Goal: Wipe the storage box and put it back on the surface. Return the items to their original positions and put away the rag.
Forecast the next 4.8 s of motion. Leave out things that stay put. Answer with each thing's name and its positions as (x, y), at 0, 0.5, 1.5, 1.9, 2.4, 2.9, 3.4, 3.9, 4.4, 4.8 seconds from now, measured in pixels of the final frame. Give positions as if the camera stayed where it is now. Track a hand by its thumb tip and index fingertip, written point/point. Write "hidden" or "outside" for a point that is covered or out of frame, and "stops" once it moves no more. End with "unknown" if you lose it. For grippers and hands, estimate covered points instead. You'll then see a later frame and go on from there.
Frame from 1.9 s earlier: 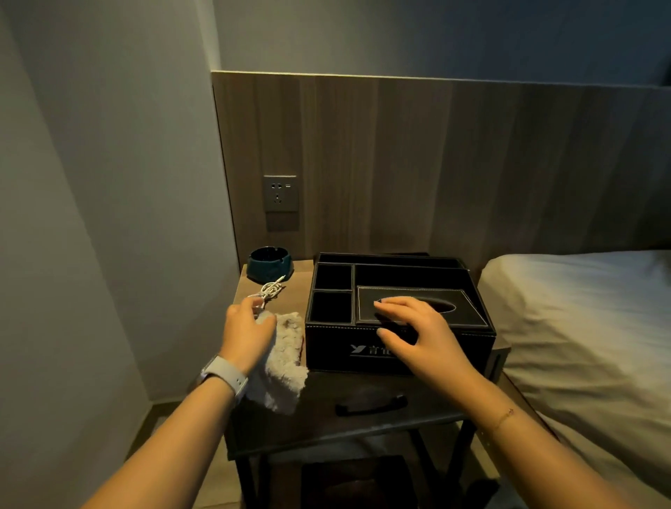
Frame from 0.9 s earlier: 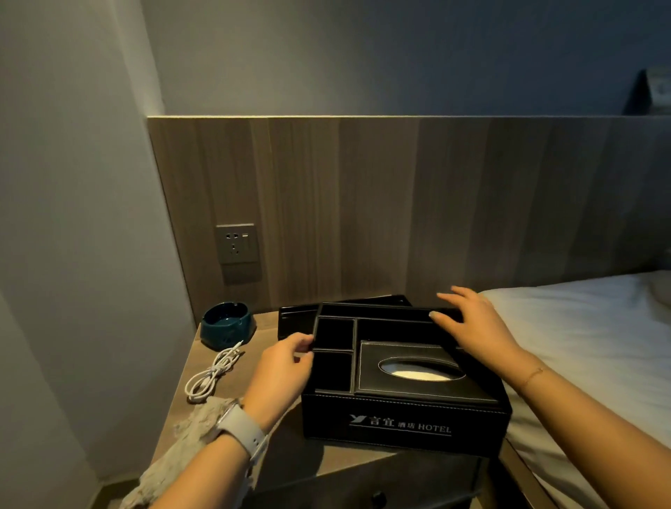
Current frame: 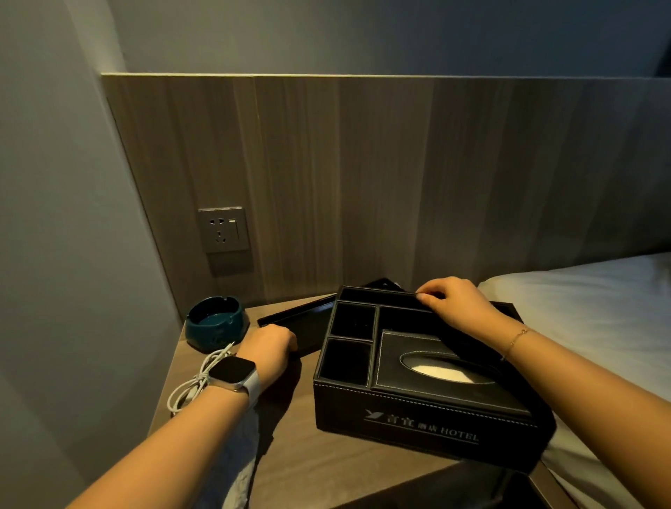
black leather tissue storage box: (425, 373) (423, 367) (398, 291) (358, 298) (357, 301) (361, 291) stops
black rectangular tray: (320, 315) (315, 319) (374, 403) stops
coiled white cable: (201, 378) (201, 378) (201, 378) hidden hidden hidden hidden (203, 369) (246, 342) (311, 238)
left hand: (290, 346)/(300, 342) (292, 353)/(299, 338) (288, 438)/(302, 434) (282, 285)/(280, 288) (292, 304)/(284, 291) (306, 295)/(292, 281) (275, 310)/(277, 313) (211, 388)/(195, 393) (245, 351)/(248, 337) (222, 311)/(220, 294)
right hand: (418, 296)/(411, 292) (492, 343)/(500, 368) (479, 262)/(480, 288) (409, 251)/(420, 277) (419, 285)/(414, 296) (423, 266)/(419, 280) (416, 277)/(420, 272) (268, 382)/(262, 371) (274, 307)/(268, 301) (327, 208)/(322, 211)

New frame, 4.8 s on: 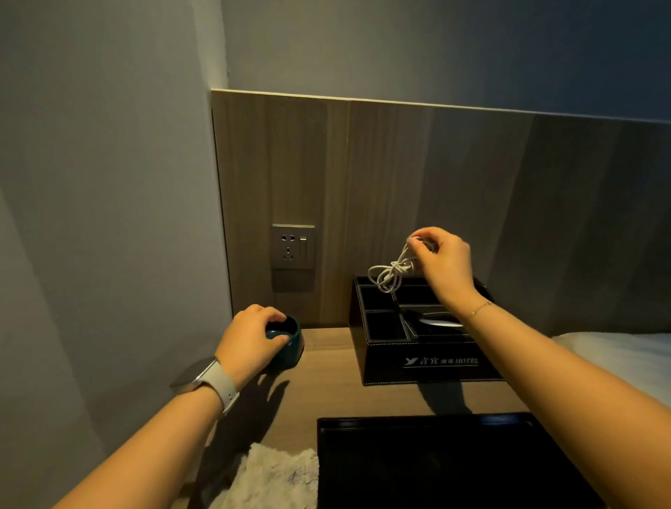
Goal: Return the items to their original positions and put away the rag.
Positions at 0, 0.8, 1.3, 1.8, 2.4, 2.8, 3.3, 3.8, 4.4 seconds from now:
black rectangular tray: (446, 465) (446, 465) (446, 465) (446, 465) (377, 470) (350, 484) (248, 435) (255, 425) (255, 425)
coiled white cable: (393, 270) (379, 292) (376, 301) stops
teal ashtray: (281, 342) (284, 341) (326, 332) stops
fluffy white rag: (270, 481) (270, 481) (270, 481) (270, 481) outside outside outside outside outside
left hand: (288, 334)/(286, 314) (289, 349)/(290, 334) (327, 340)/(328, 327) (321, 464)/(319, 421) outside/(160, 498) outside outside outside outside
right hand: (412, 240)/(406, 241) (386, 260)/(382, 260) (410, 324)/(403, 318) outside/(422, 483) outside outside/(434, 496) (291, 484)/(291, 443) (293, 470)/(298, 434) outside

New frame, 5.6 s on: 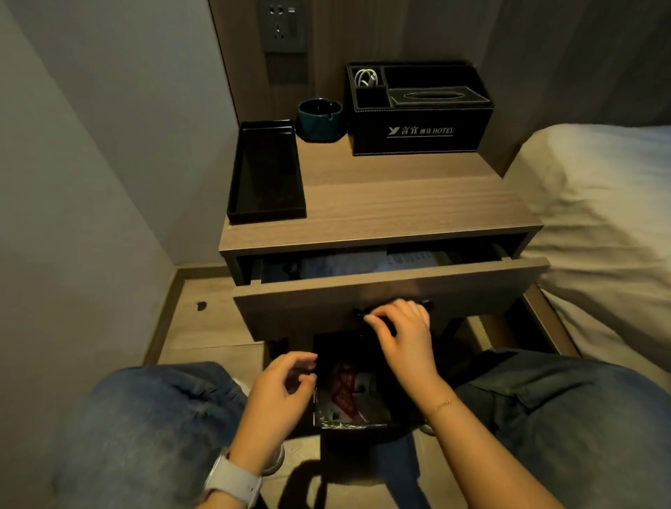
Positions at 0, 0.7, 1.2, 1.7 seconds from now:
wooden drawer with black handle: (394, 302) (382, 269) stops
black trash bin: (362, 388) (364, 377) (366, 338) (364, 328)
left hand: (313, 374)/(322, 358) (325, 403)/(315, 399) (329, 348)/(331, 350) (329, 319)/(322, 324)
right hand: (370, 314)/(371, 320) (421, 394)/(439, 382) (407, 341)/(409, 340) (399, 312)/(406, 318)

